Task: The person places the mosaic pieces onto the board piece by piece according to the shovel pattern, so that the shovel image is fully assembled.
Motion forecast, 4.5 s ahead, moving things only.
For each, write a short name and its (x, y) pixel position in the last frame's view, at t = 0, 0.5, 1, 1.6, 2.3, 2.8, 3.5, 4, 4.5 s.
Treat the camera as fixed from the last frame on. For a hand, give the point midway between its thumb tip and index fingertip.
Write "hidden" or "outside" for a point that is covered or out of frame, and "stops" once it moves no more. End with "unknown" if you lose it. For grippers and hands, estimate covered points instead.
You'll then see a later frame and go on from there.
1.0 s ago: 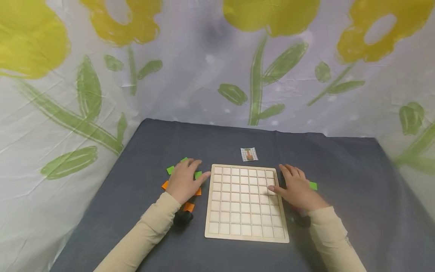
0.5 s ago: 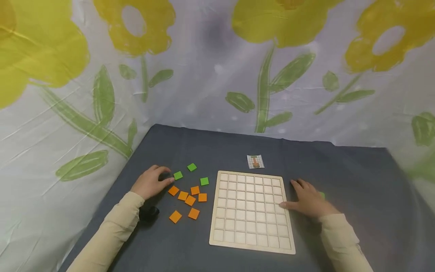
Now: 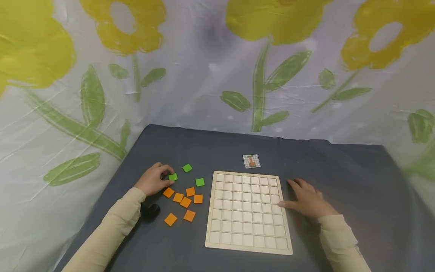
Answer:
green square tile: (173, 177) (183, 171) (220, 169) (237, 177) stops
left hand: (171, 177) (181, 170) (217, 169) (234, 177) (234, 176) (205, 162) (185, 167) (186, 168) (191, 166)

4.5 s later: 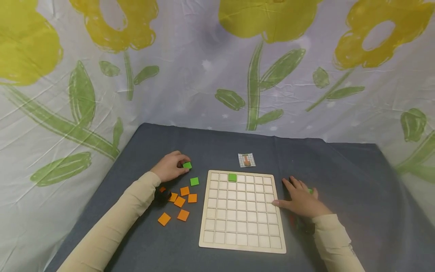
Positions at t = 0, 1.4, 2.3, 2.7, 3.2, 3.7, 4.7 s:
green square tile: (188, 165) (242, 171) (242, 178) stops
left hand: (186, 166) (239, 170) (240, 179) (241, 178) (241, 178) (226, 169) (193, 181)

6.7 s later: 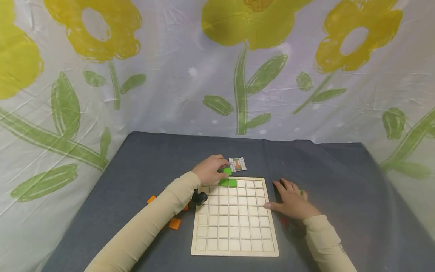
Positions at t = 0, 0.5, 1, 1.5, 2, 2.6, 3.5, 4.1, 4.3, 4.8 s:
green square tile: (227, 172) (239, 179) (241, 182) stops
orange square tile: (151, 199) (151, 199) (151, 199) (151, 199) (151, 199) (151, 199) (151, 200) (151, 200) (149, 199) (162, 191)
left hand: (225, 171) (235, 179) (238, 182) (239, 183) (240, 183) (238, 180) (159, 193) (151, 198) (150, 197) (162, 191)

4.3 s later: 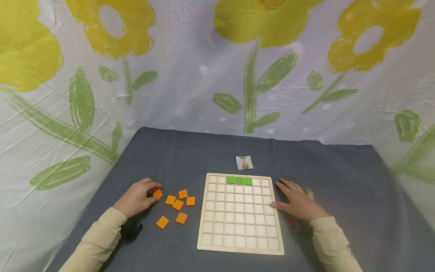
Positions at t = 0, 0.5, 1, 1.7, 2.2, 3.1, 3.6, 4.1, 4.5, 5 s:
orange square tile: (158, 194) (170, 187) (205, 179) (230, 180) (239, 188) stops
left hand: (158, 192) (170, 186) (203, 179) (228, 181) (238, 188) (238, 189) (238, 188) (200, 181) (179, 191) (183, 193)

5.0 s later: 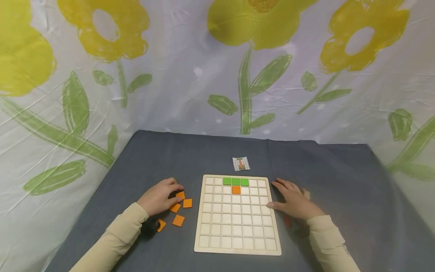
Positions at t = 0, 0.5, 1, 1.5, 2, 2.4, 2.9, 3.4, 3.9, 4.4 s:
orange square tile: (180, 195) (180, 195) (187, 191) (214, 190) (227, 192) (235, 195) (236, 198) stops
left hand: (179, 195) (178, 195) (185, 191) (212, 190) (225, 192) (233, 195) (234, 198) (235, 199) (230, 197) (199, 191)

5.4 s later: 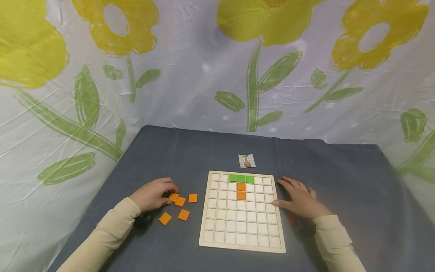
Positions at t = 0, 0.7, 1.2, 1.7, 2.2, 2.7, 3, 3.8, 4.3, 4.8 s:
orange square tile: (173, 197) (176, 191) (206, 187) (229, 195) (241, 204) stops
left hand: (171, 198) (175, 192) (204, 187) (224, 197) (234, 205) (235, 206) (237, 207) (211, 193) (180, 199) (179, 202)

